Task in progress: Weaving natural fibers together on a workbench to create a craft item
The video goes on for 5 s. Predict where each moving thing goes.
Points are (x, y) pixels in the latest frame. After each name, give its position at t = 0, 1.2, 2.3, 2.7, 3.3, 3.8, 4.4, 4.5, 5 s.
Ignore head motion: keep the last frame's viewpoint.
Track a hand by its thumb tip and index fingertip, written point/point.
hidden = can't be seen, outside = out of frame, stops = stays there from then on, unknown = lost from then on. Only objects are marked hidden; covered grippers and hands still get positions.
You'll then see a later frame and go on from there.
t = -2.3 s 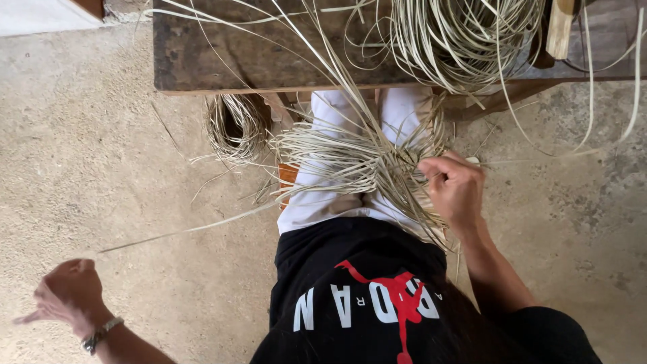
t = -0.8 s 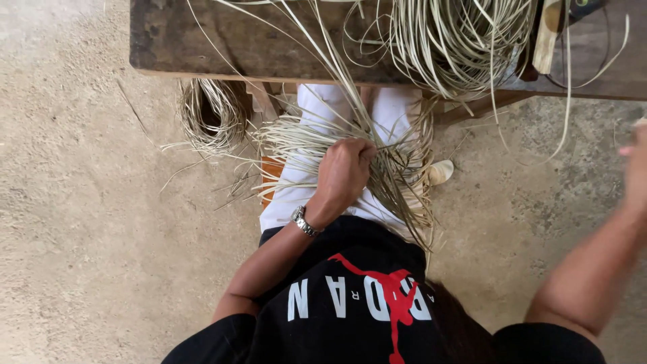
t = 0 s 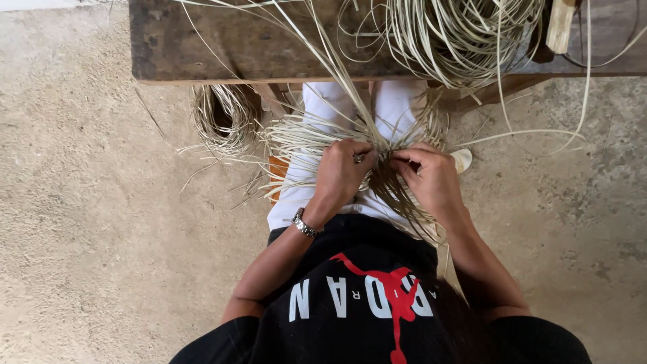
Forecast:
partly woven fiber craft with radiating strands: (382, 162) (378, 164) (386, 167) (383, 166) (382, 168) (386, 170) (387, 170) (389, 173) (388, 167)
long pale fiber strand: (495, 135) (488, 133) (369, 274) (356, 275) (360, 274) (344, 271) (345, 270) (345, 274) (335, 275)
left hand: (378, 157)/(378, 154) (374, 161)/(377, 160) (383, 165)/(385, 163) (378, 175)/(380, 166) (378, 163)/(381, 162) (384, 166)/(382, 163) (380, 167)/(379, 171) (388, 176)/(376, 179) (381, 154)/(376, 158)
right hand: (392, 162)/(389, 156) (392, 169)/(382, 158) (394, 178)/(387, 176) (386, 148)/(384, 153) (388, 169)/(389, 171) (394, 174)/(398, 183) (392, 201)/(390, 206) (385, 200)/(386, 211) (379, 190)/(379, 178)

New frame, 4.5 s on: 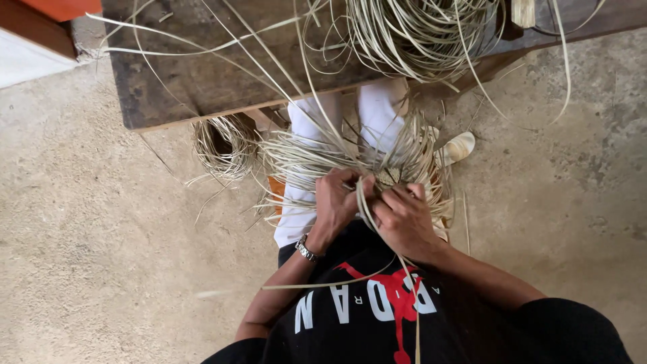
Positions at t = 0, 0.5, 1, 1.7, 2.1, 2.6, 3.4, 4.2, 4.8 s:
partly woven fiber craft with radiating strands: (376, 176) (373, 171) (371, 166) (367, 167) (372, 172) (375, 165) (378, 163) (381, 163) (359, 165)
long pale fiber strand: (349, 282) (338, 285) (336, 282) (342, 269) (342, 270) (345, 280) hidden hidden hidden
left hand: (375, 180)/(365, 183) (363, 160)/(361, 164) (368, 163)/(366, 173) (327, 144)/(326, 160) (126, 30)/(139, 40) (353, 176)/(344, 170) (333, 176)/(345, 170) (353, 167)/(346, 179) (350, 171)/(343, 183)
right hand: (378, 203)/(380, 214) (368, 195)/(365, 183) (375, 187)/(377, 171) (365, 201)/(370, 200) (366, 206)/(375, 209) (371, 194)/(383, 189) (375, 200)/(382, 203) (389, 202)/(389, 204) unknown

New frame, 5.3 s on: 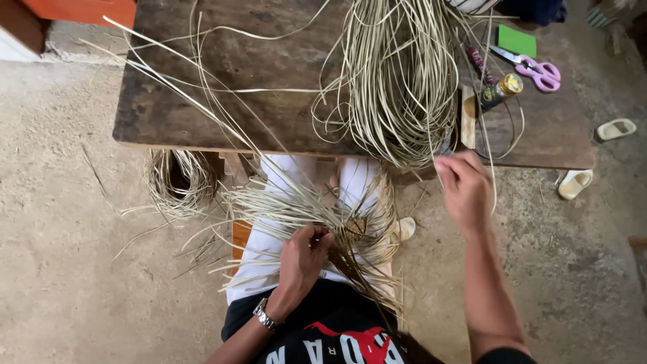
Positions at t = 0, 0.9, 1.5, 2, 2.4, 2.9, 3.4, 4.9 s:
partly woven fiber craft with radiating strands: (346, 231) (343, 231) (343, 231) (343, 231) (343, 231) (343, 231) (343, 231) (343, 217)
thin pale fiber strand: (432, 136) (396, 167) (387, 179) (378, 183) (405, 222) (421, 216) hidden hidden
left hand: (335, 235)/(327, 238) (360, 233)/(368, 216) (351, 265)/(358, 259) (341, 285)/(344, 277) (331, 293)/(330, 292) (313, 315)/(315, 304) (318, 250)/(322, 254) (364, 217)/(371, 210)
right hand: (438, 168)/(437, 165) (413, 210)/(408, 214) (372, 242)/(369, 240) (344, 259)/(347, 251) (459, 179)/(458, 179) (519, 152)/(516, 151) (567, 104)/(565, 108) (420, 140)/(413, 139)

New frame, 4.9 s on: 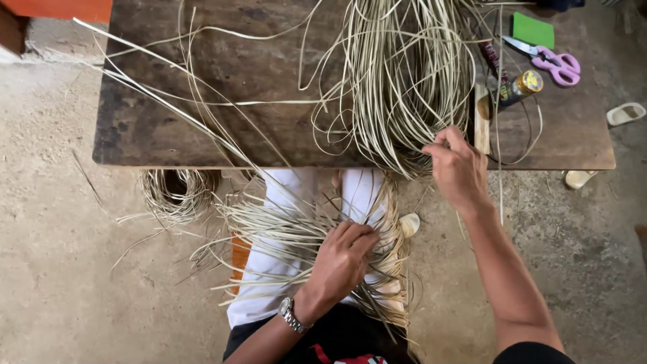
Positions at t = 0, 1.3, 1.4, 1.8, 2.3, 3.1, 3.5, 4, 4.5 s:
long pale fiber strand: (417, 136) (385, 225) (390, 235) (367, 264) (411, 293) (429, 285) (438, 251) (438, 240) (491, 177)
left hand: (373, 242)/(381, 234) (386, 307)/(399, 291) (376, 312)/(384, 312) (344, 338)/(346, 337) (297, 349)/(296, 353) (260, 335)/(244, 332) (255, 328)/(259, 322) (293, 296)/(301, 289) (330, 287)/(330, 280)
right hand: (432, 150)/(424, 148) (387, 298)/(393, 295) (388, 307)/(394, 289) (347, 312)/(337, 298) (523, 238)/(510, 247) (590, 174)/(590, 169) (635, 176)/(632, 175) (590, 214)/(624, 221) (369, 282)/(358, 289)

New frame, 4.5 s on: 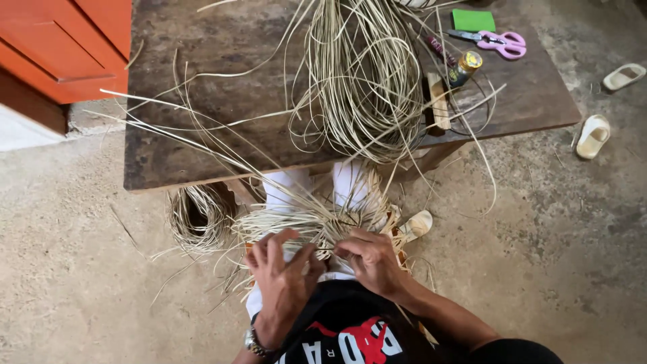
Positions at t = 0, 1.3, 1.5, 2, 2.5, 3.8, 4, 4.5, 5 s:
long pale fiber strand: (425, 136) (398, 144) (398, 145) (395, 208) hidden (419, 177) (411, 180) (408, 183) (412, 187)
left hand: (313, 248)/(311, 243) (231, 257)/(233, 255) (337, 239)/(337, 234) (310, 258)/(324, 260) (332, 248)/(340, 250) (325, 226)/(326, 224) (324, 227)/(325, 227) (323, 233)/(325, 225) (328, 232)/(331, 230)
right hand: (349, 244)/(338, 249) (347, 225)/(347, 228) (343, 240)/(339, 236) (459, 178)/(455, 184) unknown

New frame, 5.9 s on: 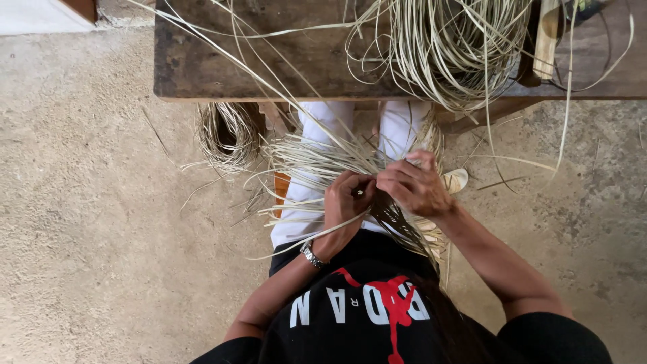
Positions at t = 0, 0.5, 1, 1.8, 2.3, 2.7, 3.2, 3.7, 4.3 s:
partly woven fiber craft with radiating strands: (376, 182) (382, 187) (377, 185) (392, 191) stops
long pale fiber strand: (329, 230) (284, 263) (261, 255) hidden hidden hidden hidden hidden hidden
left hand: (374, 183)/(374, 180) (366, 188)/(364, 195) (368, 180)/(370, 180) (372, 196)/(369, 202) (377, 192)/(375, 197) (370, 190)/(372, 189) (377, 196)/(379, 195) (376, 189)/(376, 194) (371, 184)/(363, 197)
right hand: (379, 177)/(378, 182) (345, 73)/(345, 77) (367, 204)/(378, 210) (472, 224)/(472, 226) (383, 207)/(389, 213) (382, 205)/(386, 211) (380, 206)/(387, 213) (390, 184)/(390, 189) (381, 226)/(385, 228)

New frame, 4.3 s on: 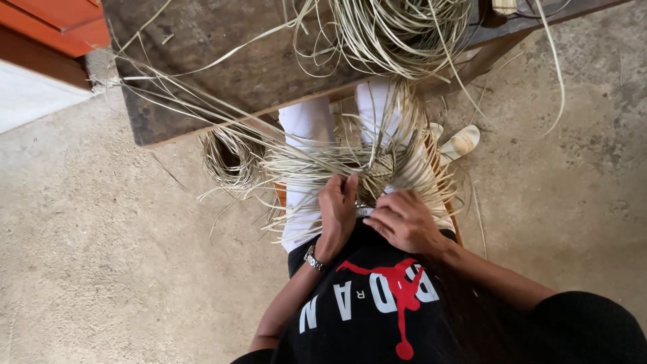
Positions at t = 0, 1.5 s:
left hand: (351, 175)/(349, 189) (372, 166)/(366, 189)
right hand: (370, 214)/(375, 215) (375, 177)/(379, 177)

